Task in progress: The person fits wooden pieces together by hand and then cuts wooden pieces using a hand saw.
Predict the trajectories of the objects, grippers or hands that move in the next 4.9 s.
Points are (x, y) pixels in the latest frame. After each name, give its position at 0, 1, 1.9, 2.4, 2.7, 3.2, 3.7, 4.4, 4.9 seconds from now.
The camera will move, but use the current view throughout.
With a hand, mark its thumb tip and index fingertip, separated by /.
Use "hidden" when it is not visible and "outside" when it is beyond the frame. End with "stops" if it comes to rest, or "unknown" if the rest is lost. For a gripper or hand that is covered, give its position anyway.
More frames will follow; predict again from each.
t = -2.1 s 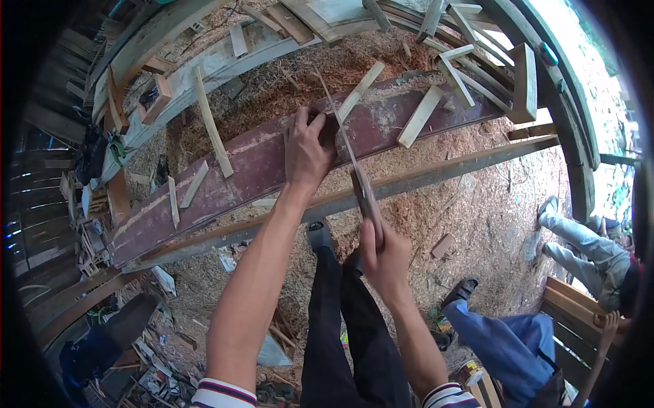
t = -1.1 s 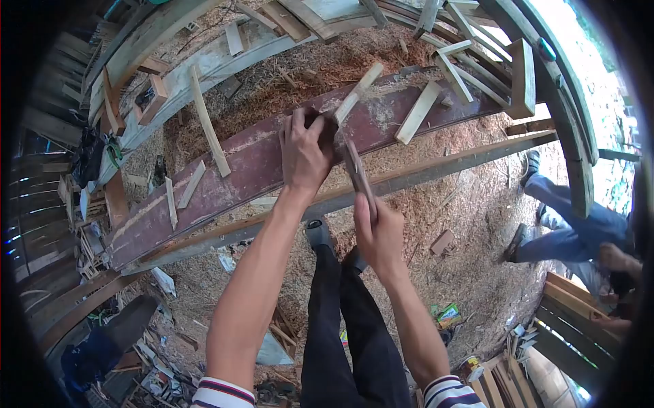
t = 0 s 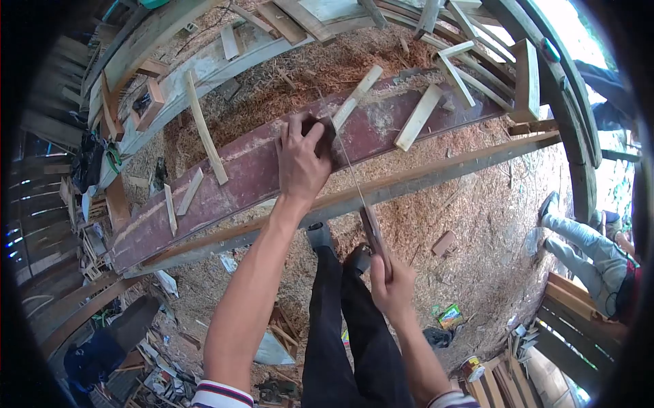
hand saw with wooden handle: (363, 204) (353, 178) (381, 188) (342, 143) (383, 258) (347, 152) (350, 167) (384, 211) (385, 193)
long pale wooden strip: (345, 109) (347, 107) (343, 108) (348, 107) (338, 101) (343, 107) (342, 107) (337, 134) (329, 126)
right hand: (377, 250)/(374, 259) (361, 237)/(362, 232) (390, 252)/(387, 251) (355, 198)/(357, 205) (395, 308)/(395, 313) (366, 197)/(369, 214) (362, 217)/(366, 230) (398, 267)/(397, 271) (401, 254)/(396, 264)

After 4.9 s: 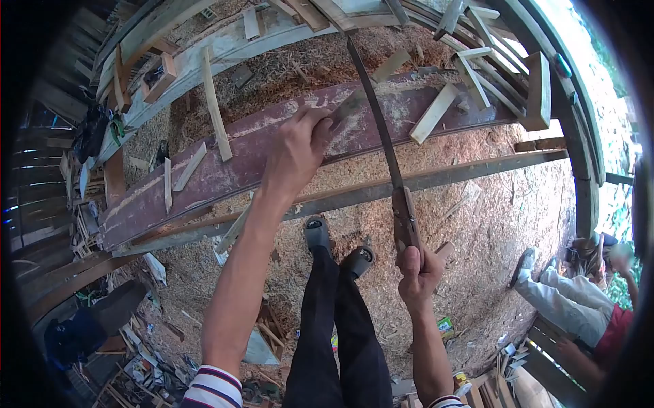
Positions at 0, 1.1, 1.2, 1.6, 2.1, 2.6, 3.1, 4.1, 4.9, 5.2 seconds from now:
hand saw with wooden handle: (396, 184) (357, 163) (354, 156) (344, 131) (349, 120) (345, 109) (327, 104) (334, 125) (352, 179) (350, 178)
long pale wooden strip: (345, 108) (312, 90) (312, 89) (310, 87) (322, 80) (320, 79) (321, 77) (334, 94) (331, 102) (334, 101)
left hand: (328, 122)/(327, 114) (303, 108)/(299, 103) (301, 103)/(297, 93) (302, 99)/(301, 96) (298, 103)/(294, 89) (306, 100)/(304, 95) (306, 101)/(304, 98) (317, 127)/(316, 112) (315, 128)/(311, 116) (315, 129)/(312, 116)
right hand: (411, 248)/(402, 260) (381, 224)/(381, 241) (377, 218)/(378, 228) (369, 181)/(375, 208) (371, 167)/(377, 192) (370, 164)/(378, 197) (341, 140)/(352, 175) (346, 172)/(349, 191) (363, 224)/(362, 239) (361, 232)/(360, 246)

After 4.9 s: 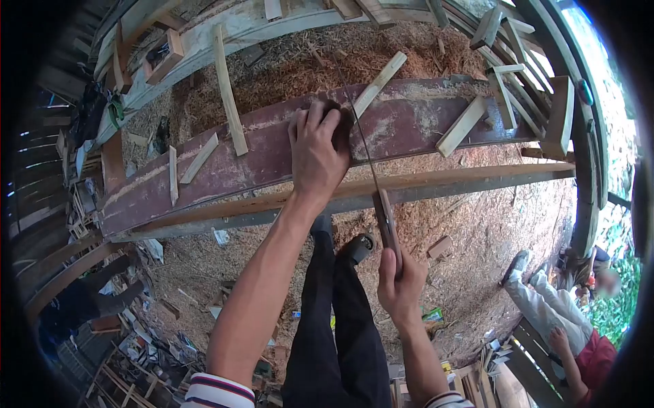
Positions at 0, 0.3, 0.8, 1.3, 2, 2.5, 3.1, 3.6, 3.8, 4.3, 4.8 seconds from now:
hand saw with wooden handle: (378, 190) (377, 189) (369, 149) (388, 212) (386, 207) (383, 193) (390, 199) (399, 183) (387, 157) (379, 158) (377, 157)
long pale wooden strip: (362, 103) (364, 102) (364, 101) (367, 101) (368, 100) (356, 86) (375, 102) (367, 107) (368, 110) (376, 102) (376, 101)
right hand: (388, 237)/(382, 249) (385, 246)/(381, 256) (381, 212)/(377, 217) (395, 259)/(390, 270) (395, 258)/(388, 268) (389, 249)/(389, 248) (398, 266)/(395, 277) (408, 260)/(395, 271) (399, 217)/(391, 232) (391, 210)/(388, 227) (384, 213)/(381, 224)

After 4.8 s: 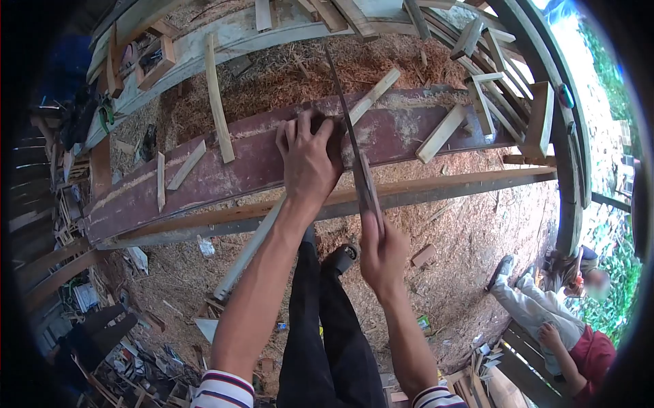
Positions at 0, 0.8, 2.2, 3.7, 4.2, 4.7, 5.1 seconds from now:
hand saw with wooden handle: (359, 163) (368, 196) (527, 334) (351, 200) (336, 148) (330, 120) (329, 115)
long pale wooden strip: (359, 110) (352, 103) (359, 179) (312, 123) (322, 91) (316, 81) (315, 79)
left hand: (332, 144)/(329, 125) (327, 140)/(330, 123) (352, 207)/(339, 197) (295, 141)/(291, 133) (298, 116)/(292, 96) (305, 107)/(298, 100) (304, 111)/(296, 98)
right hand: (366, 217)/(363, 228) (377, 254)/(374, 270) (510, 392)/(482, 399) (373, 273)/(366, 294) (357, 199)/(363, 232) (354, 158)/(366, 196) (363, 163)/(380, 208)

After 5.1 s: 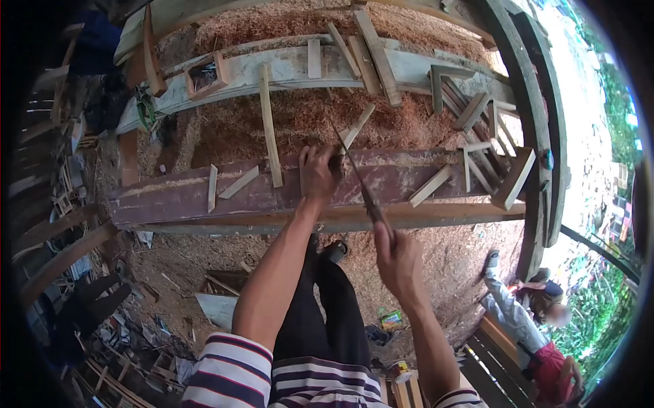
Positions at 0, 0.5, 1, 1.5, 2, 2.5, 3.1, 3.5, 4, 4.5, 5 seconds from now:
hand saw with wooden handle: (365, 192) (360, 180) (357, 152) (368, 180) (368, 177) (377, 185) (391, 192) (389, 204) (372, 197) (371, 195) (361, 186)
long pale wooden strip: (350, 137) (349, 137) (350, 135) (350, 137) (348, 133) (345, 140) (342, 149) (343, 160) (343, 147) (344, 144) (345, 137)
right hand: (379, 228)/(382, 247) (369, 210)/(371, 227) (368, 186)/(367, 173) (379, 222)/(377, 208) (378, 209)/(383, 238) (402, 226)/(405, 252) (416, 240)/(413, 269) (408, 250)/(407, 271) (386, 233)/(389, 253) (383, 228)/(390, 254) (369, 213)/(374, 243)

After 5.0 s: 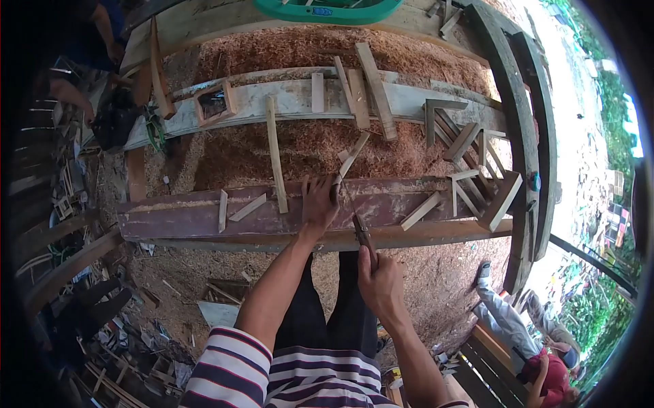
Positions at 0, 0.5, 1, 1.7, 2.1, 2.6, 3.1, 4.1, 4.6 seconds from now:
hand saw with wooden handle: (358, 221) (336, 173) (346, 173) (365, 220) (337, 174) (361, 213) (365, 204) (413, 254) (392, 236)
long pale wooden strip: (344, 168) (348, 165) (351, 163) (344, 168) (344, 156) (344, 161) (343, 165) (359, 202) (312, 225)
left hand: (334, 187)/(334, 176) (335, 190)/(333, 177) (338, 189)/(337, 173) (336, 186)/(332, 182) (344, 193)/(336, 175) (336, 184)/(332, 173) (337, 182)/(336, 174) (353, 210)/(354, 206) (352, 215)/(351, 205)
right hand: (364, 245)/(367, 267) (334, 181)/(339, 182) (357, 196)/(360, 215) (376, 252)/(379, 279) (340, 190)/(344, 194) (374, 243)/(375, 258) (375, 229)/(377, 250) (432, 288)/(421, 305) (403, 269)/(398, 283)

